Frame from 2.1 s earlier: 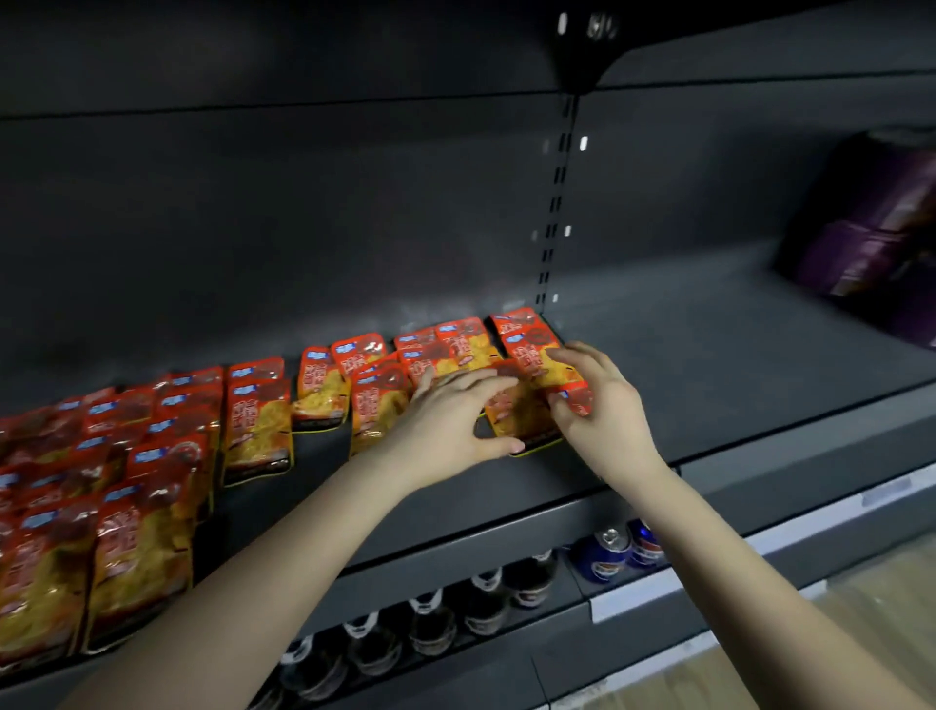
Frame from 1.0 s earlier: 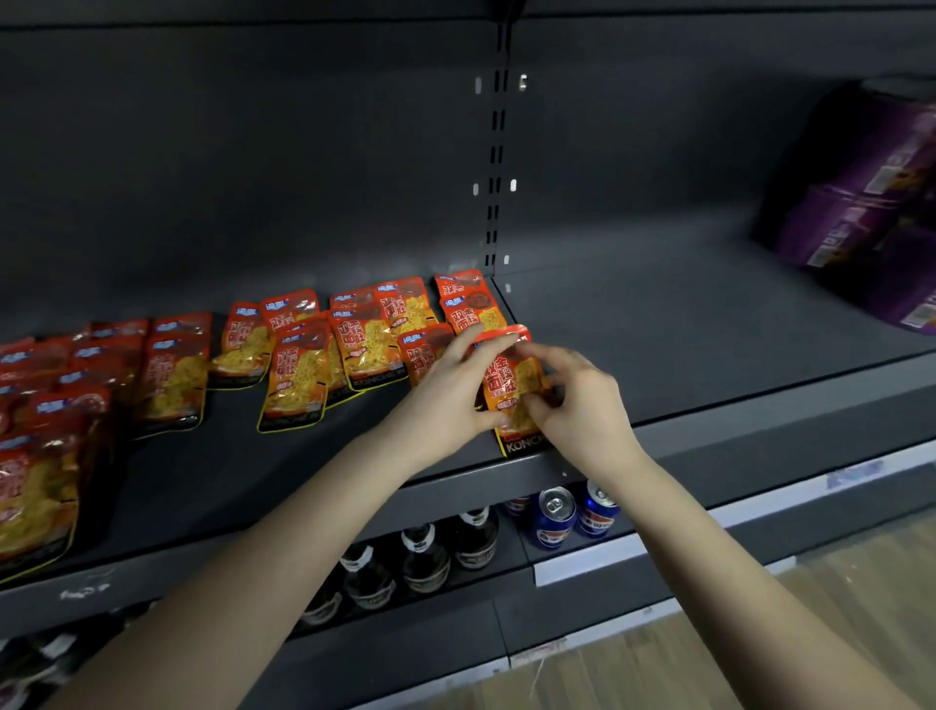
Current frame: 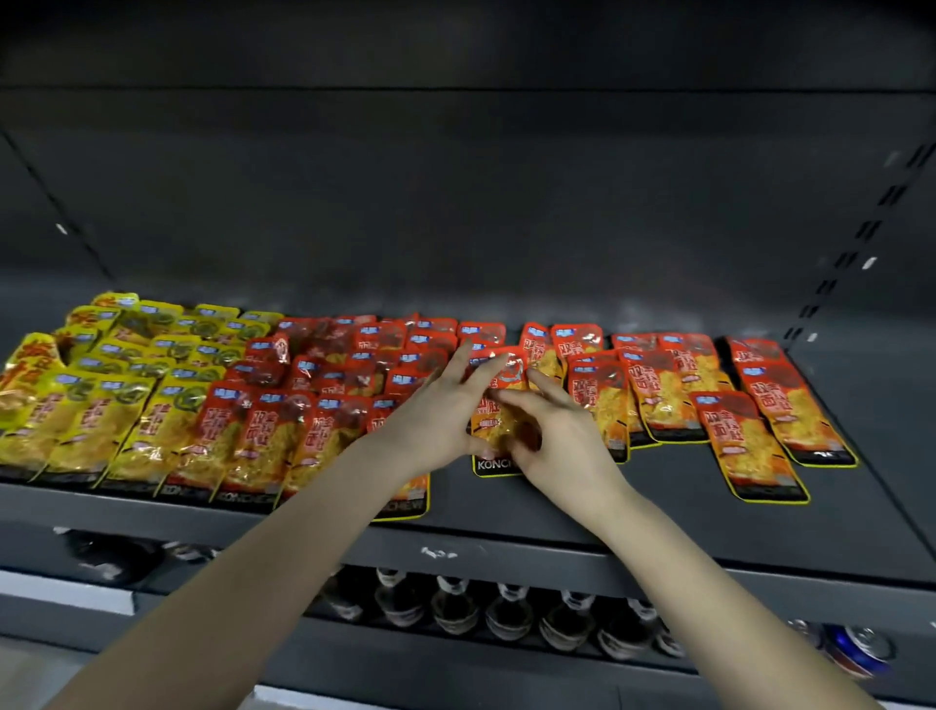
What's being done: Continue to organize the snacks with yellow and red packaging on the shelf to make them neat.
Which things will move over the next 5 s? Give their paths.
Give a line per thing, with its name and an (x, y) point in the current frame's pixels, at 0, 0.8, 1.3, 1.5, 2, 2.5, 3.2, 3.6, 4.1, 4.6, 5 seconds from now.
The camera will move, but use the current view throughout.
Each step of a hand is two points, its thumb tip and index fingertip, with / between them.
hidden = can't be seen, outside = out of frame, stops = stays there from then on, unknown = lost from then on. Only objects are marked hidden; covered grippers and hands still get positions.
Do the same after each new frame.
red and yellow snack packet: (499, 411) (473, 421) (474, 421) (475, 420) (472, 402) stops
red and yellow snack packet: (747, 445) (747, 445) (747, 445) (747, 445) (747, 445) (747, 445) (758, 453) (756, 468) (780, 490) (756, 440) (568, 416)
left hand: (490, 451)/(507, 348) (459, 435)/(478, 378) (464, 429)/(479, 376) (473, 431)/(483, 367) (599, 461)/(609, 360) (714, 486)/(741, 398) (767, 520)/(779, 408) (762, 540)/(765, 407) (800, 561)/(771, 421) (767, 515)/(777, 381) (574, 479)/(575, 356)
right hand: (515, 436)/(492, 382) (458, 456)/(455, 420) (453, 460)/(459, 427) (448, 471)/(461, 429) (597, 448)/(618, 389) (716, 480)/(750, 420) (776, 494)/(777, 439) (790, 497)/(765, 423) (818, 512)/(790, 439) (800, 487)/(776, 414) (576, 463)/(590, 385)

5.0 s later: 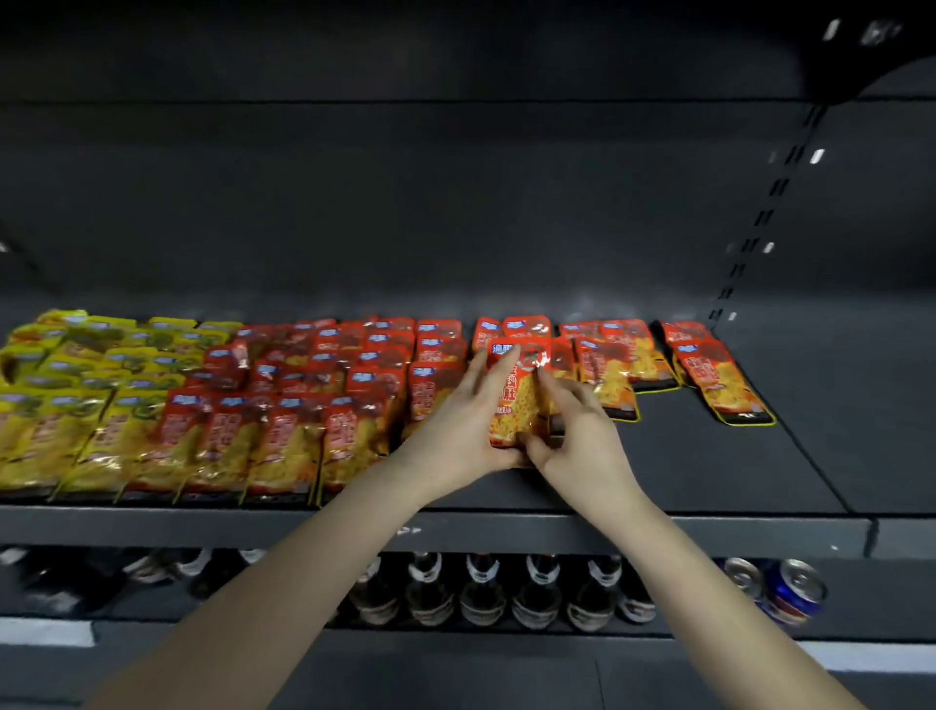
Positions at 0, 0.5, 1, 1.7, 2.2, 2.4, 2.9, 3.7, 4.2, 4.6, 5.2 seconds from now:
red and yellow snack packet: (518, 395) (437, 424) (431, 434) stops
red and yellow snack packet: (545, 384) (545, 384) (545, 384) (545, 384) (545, 384) (545, 384) (541, 389) (534, 385) (514, 377) (484, 378) (479, 375)
left hand: (526, 451)/(519, 338) (443, 466)/(438, 375) (435, 474)/(450, 397) (430, 471)/(450, 399) (445, 458)/(466, 380) (475, 445)/(496, 367) (487, 384)/(511, 340) (486, 361)/(500, 322) (482, 428)/(449, 351) (472, 426)/(451, 360) (467, 411)/(443, 357)
right hand: (527, 436)/(535, 365) (437, 453)/(456, 388) (431, 461)/(450, 421) (426, 451)/(450, 434) (456, 431)/(469, 401) (496, 425)/(504, 385) (527, 407)/(533, 350) (515, 402)/(527, 343) (501, 390)/(496, 330) (467, 385)/(478, 342) (470, 373)/(485, 339)

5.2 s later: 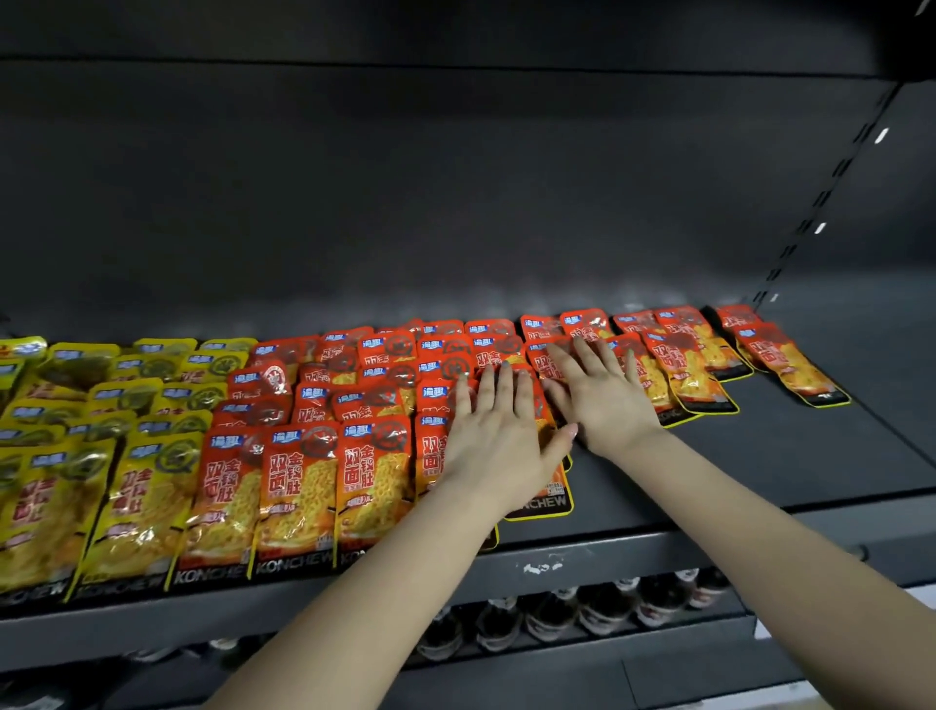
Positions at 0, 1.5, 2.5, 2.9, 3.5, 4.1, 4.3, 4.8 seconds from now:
red and yellow snack packet: (791, 365) (791, 365) (791, 365) (790, 358) (816, 330) (669, 325) (614, 341) (566, 373)
red and yellow snack packet: (556, 378) (571, 353) stops
left hand: (569, 420)/(520, 361) (630, 376)/(589, 302) (820, 398)/(765, 342) (817, 400)/(781, 347) (831, 381)/(813, 320) (674, 372)/(660, 307) (621, 383)/(605, 322) (577, 409)/(560, 351)
right hand: (546, 376)/(551, 338) (622, 323)/(621, 283) (814, 378)/(813, 334) (815, 387)/(797, 343) (841, 371)/(819, 324) (698, 358)/(674, 309) (640, 372)/(619, 322) (593, 409)/(567, 361)

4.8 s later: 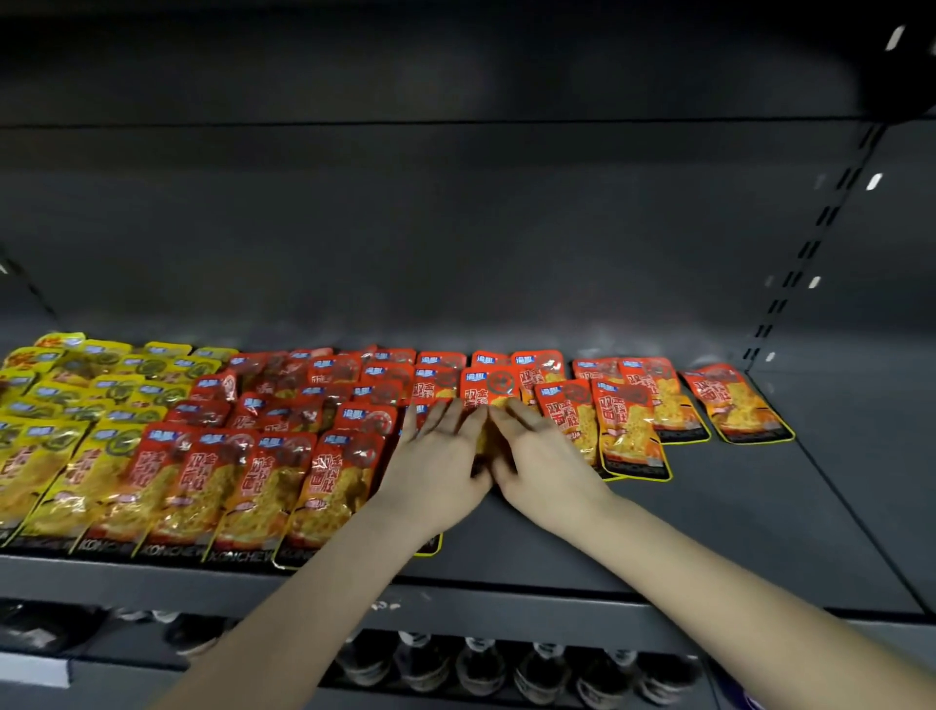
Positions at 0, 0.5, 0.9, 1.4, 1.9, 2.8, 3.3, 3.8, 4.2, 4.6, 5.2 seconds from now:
red and yellow snack packet: (488, 413) (502, 426) (500, 429) (497, 435) (494, 444) (491, 438) (488, 416) stops
red and yellow snack packet: (630, 429) (630, 429) (630, 429) (630, 429) (630, 429) (630, 429) (630, 429) (639, 426) (652, 427) (622, 404) (498, 454)
left hand: (487, 451)/(484, 389) (502, 466)/(496, 406) (496, 465)/(470, 402) (489, 497)/(455, 427) (483, 495)/(469, 425) (490, 479)/(488, 414) (606, 472)/(598, 406) (663, 481)/(653, 421) (675, 486)/(672, 416) (643, 465)/(643, 394) (504, 518)/(507, 443)
right hand: (497, 453)/(489, 401) (506, 472)/(504, 447) (503, 468)/(495, 454) (487, 476)/(488, 417) (491, 486)/(487, 439) (498, 467)/(502, 423) (612, 459)/(616, 407) (666, 481)/(660, 431) (686, 484)/(673, 425) (661, 471)/(641, 405) (523, 520)/(510, 452)

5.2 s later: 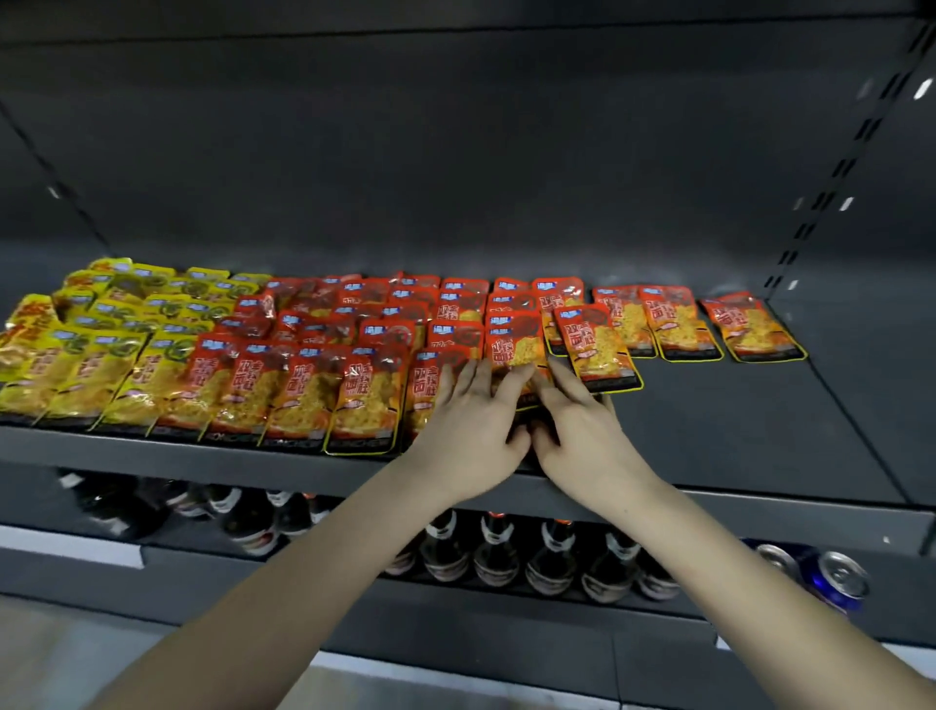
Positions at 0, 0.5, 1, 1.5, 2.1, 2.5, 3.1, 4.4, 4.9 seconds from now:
red and yellow snack packet: (518, 366) (513, 372) (513, 374) (516, 373) (517, 378) (516, 378) (509, 345) stops
red and yellow snack packet: (597, 348) (597, 348) (597, 348) (597, 348) (597, 348) (597, 348) (593, 333) (547, 344) (509, 401)
left hand: (522, 418)/(527, 353) (494, 429)/(508, 367) (492, 432)/(495, 383) (488, 432)/(494, 386) (476, 439)/(488, 400) (488, 416)/(501, 388) (613, 382)/(602, 328) (551, 399)/(543, 337) (493, 442)/(492, 406)
right hand: (539, 420)/(529, 362) (507, 435)/(502, 398) (504, 434)/(502, 388) (504, 429)/(505, 394) (516, 423)/(499, 402) (539, 387)/(521, 366) (614, 377)/(609, 329) (564, 400)/(549, 349) (501, 462)/(507, 434)

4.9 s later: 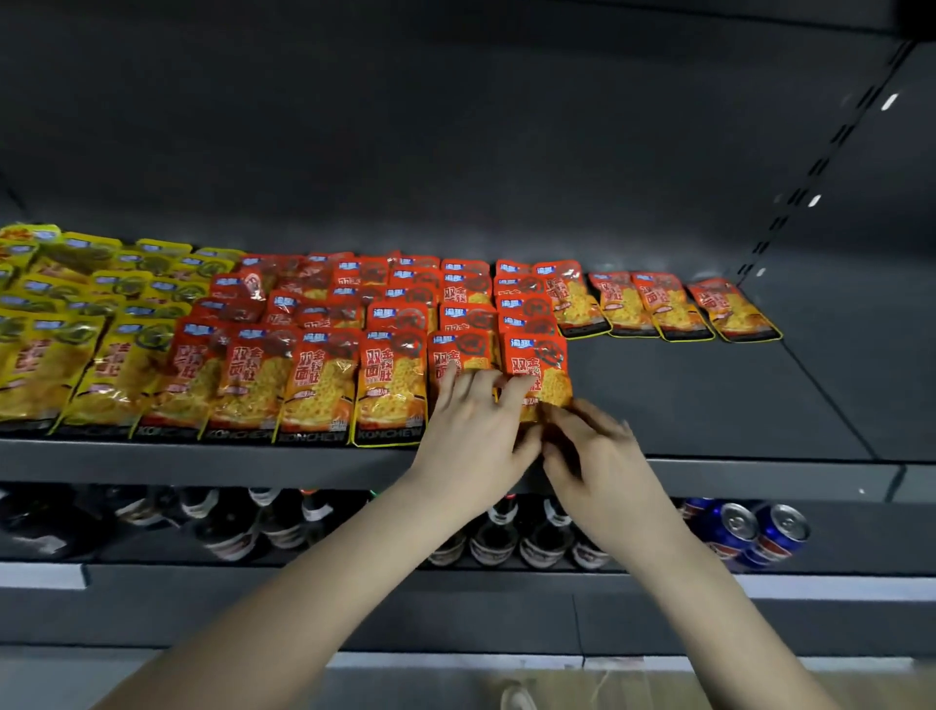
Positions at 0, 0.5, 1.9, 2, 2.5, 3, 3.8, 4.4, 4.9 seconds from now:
red and yellow snack packet: (733, 310) (733, 310) (735, 305) (727, 306) (745, 293) (649, 260) (584, 321) (578, 318) (575, 298)
left hand: (533, 425)/(520, 389) (514, 441)/(510, 420) (736, 347)/(729, 306) (739, 343)/(728, 306) (755, 323)/(752, 286) (669, 293)/(655, 264) (597, 343)/(585, 316) (589, 336)/(582, 306) (671, 325)/(652, 287)
right hand: (545, 445)/(538, 417) (540, 444)/(532, 400) (741, 340)/(745, 303) (742, 337)/(743, 305) (766, 322)/(747, 311) (685, 288)/(658, 277) (600, 355)/(602, 316) (591, 342)/(593, 306) (683, 324)/(680, 288)

